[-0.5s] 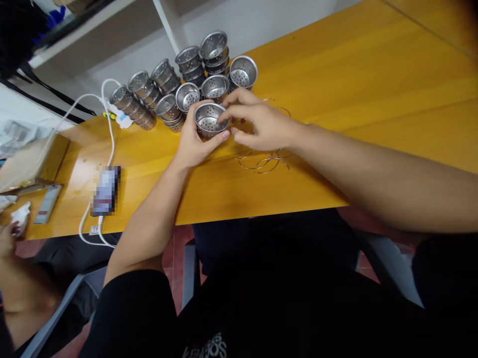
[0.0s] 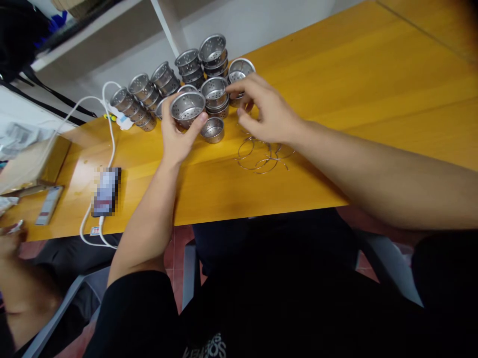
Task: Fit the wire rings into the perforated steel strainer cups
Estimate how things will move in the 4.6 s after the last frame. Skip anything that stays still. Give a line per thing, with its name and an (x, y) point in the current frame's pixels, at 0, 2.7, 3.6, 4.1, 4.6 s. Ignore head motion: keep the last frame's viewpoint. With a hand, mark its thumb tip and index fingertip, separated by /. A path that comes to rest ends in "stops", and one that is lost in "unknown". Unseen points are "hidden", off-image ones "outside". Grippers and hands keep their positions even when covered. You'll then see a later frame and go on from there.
perforated steel strainer cup: (188, 108) (157, 136) stops
stack of steel strainer cups: (137, 111) (129, 111) (123, 125) (157, 124) (191, 124)
perforated steel strainer cup: (121, 98) (115, 105) (110, 117) (144, 111) (179, 105)
left hand: (203, 123)/(185, 95) (132, 117)/(115, 109) (136, 116)/(122, 116) unknown
right hand: (225, 118)/(217, 102) (230, 136)/(226, 135) (232, 135)/(227, 136) (233, 134)/(227, 135) (219, 146)/(210, 104)

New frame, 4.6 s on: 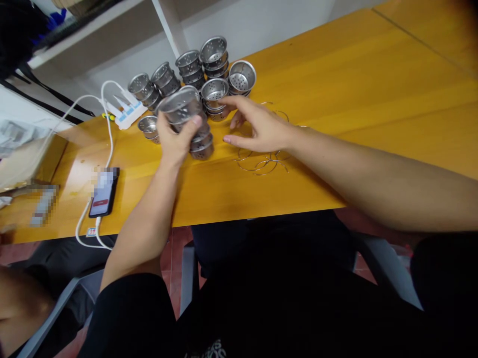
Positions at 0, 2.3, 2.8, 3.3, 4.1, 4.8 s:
stack of steel strainer cups: (190, 124) (300, 66) (298, 68) (296, 71) (296, 78) (296, 78)
perforated steel strainer cup: (179, 105) (311, 36) (310, 34) (310, 32) (223, 122) hidden
perforated steel strainer cup: hidden (304, 55) (303, 53) (302, 52) (237, 125) (227, 132)
left hand: (190, 123)/(184, 101) (201, 123)/(193, 104) (200, 124)/(194, 106) (200, 124)/(195, 106) (227, 153)/(213, 103) unknown
right hand: (219, 147)/(210, 106) (295, 72)/(316, 28) unknown

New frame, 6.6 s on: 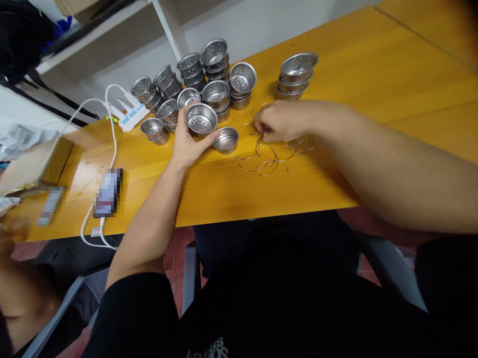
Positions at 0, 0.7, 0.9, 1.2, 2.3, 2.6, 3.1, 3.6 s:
perforated steel strainer cup: (201, 121) (211, 124) (218, 126) stops
thin wire ring: hidden (233, 116) (226, 118) (225, 121) (220, 125) stops
left hand: (216, 140)/(197, 104) (225, 147)/(208, 110) (234, 151)/(214, 111) (238, 153)/(218, 112) (231, 154)/(220, 112) (233, 148)/(220, 114) stops

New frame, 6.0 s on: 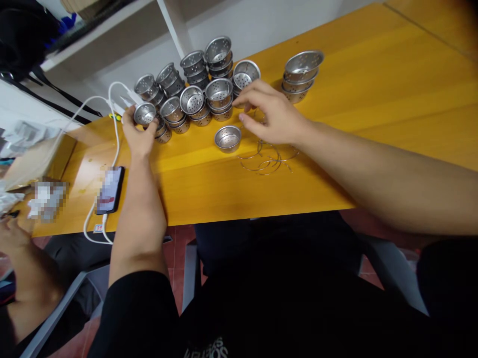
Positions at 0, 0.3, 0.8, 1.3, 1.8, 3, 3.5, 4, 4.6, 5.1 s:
perforated steel strainer cup: (228, 139) (228, 139) (228, 139) (220, 133) (217, 131) (224, 131) (220, 132) (221, 132) (221, 131) (219, 128)
thin wire ring: hidden hidden hidden (269, 127) (265, 138) (230, 124) (225, 128) (224, 129) (223, 127) (220, 125)
left hand: (155, 121)/(144, 107) (154, 120)/(141, 111) (180, 123)/(173, 110) (229, 150)/(218, 117) (229, 150)/(218, 119) (241, 149)/(221, 121) (232, 146)/(224, 123) (237, 151)/(225, 121) (234, 151)/(222, 119) (231, 151)/(219, 116)
right hand: (230, 126)/(226, 111) (229, 127)/(228, 113) (240, 122)/(236, 117) (279, 135)/(283, 130) (278, 130)/(275, 135) (229, 124)/(234, 124) (226, 139)/(231, 130) (220, 137)/(234, 129) (218, 133)/(228, 124) (230, 143)/(223, 138)

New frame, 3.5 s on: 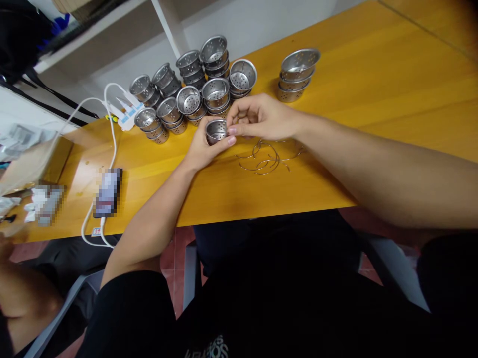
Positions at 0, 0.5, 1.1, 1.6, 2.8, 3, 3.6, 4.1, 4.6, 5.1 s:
perforated steel strainer cup: (217, 132) (219, 132) (218, 132) (216, 128) (166, 98) (149, 100) (162, 102) stops
thin wire ring: (222, 128) (221, 129) (220, 128) (217, 125) (166, 95) hidden hidden hidden hidden hidden
left hand: (229, 146)/(221, 123) (235, 151)/(222, 121) (232, 152)/(219, 119) (229, 151)/(216, 116) (175, 115)/(152, 90) (156, 111)/(143, 100) (171, 108)/(160, 108) (196, 120)/(189, 103) (204, 125)/(200, 112) (205, 126)/(201, 113)
right hand: (223, 139)/(228, 130) (217, 138)/(231, 129) (215, 134)/(225, 124) (227, 143)/(220, 138) (226, 130)/(223, 115) (225, 131)/(224, 117) (226, 131)/(224, 121) (279, 77)/(295, 22) (280, 87)/(303, 57) (283, 86)/(313, 41)

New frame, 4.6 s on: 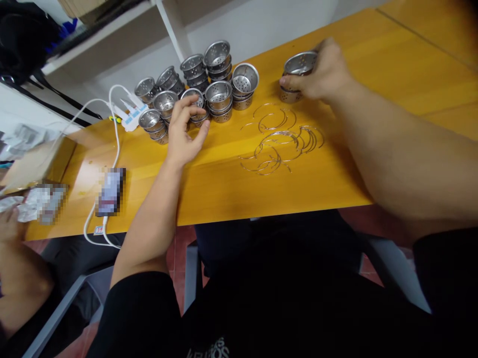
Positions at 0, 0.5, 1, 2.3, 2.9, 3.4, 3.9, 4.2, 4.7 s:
stack of steel strainer cups: (298, 74) (299, 72) (294, 74) (294, 73) (295, 70) (281, 59) (239, 107) (277, 61) (300, 73)
perforated steel strainer cup: hidden hidden hidden hidden hidden (261, 87) (226, 131) (223, 127) (212, 124)
left hand: (207, 126)/(203, 113) (208, 127)/(204, 115) (208, 127)/(203, 116) (205, 127)/(202, 116) (206, 127)/(201, 116) (217, 138)/(211, 111) (238, 148)/(230, 117) (229, 148)/(221, 116) (220, 142)/(208, 113)
right hand: (282, 90)/(304, 61) (284, 89)/(314, 46) (280, 100)/(300, 56) (280, 96)/(304, 50) (279, 98)/(301, 48) (257, 87)/(288, 37) (216, 137)/(223, 86) (247, 94)/(279, 42) (283, 100)/(307, 55)

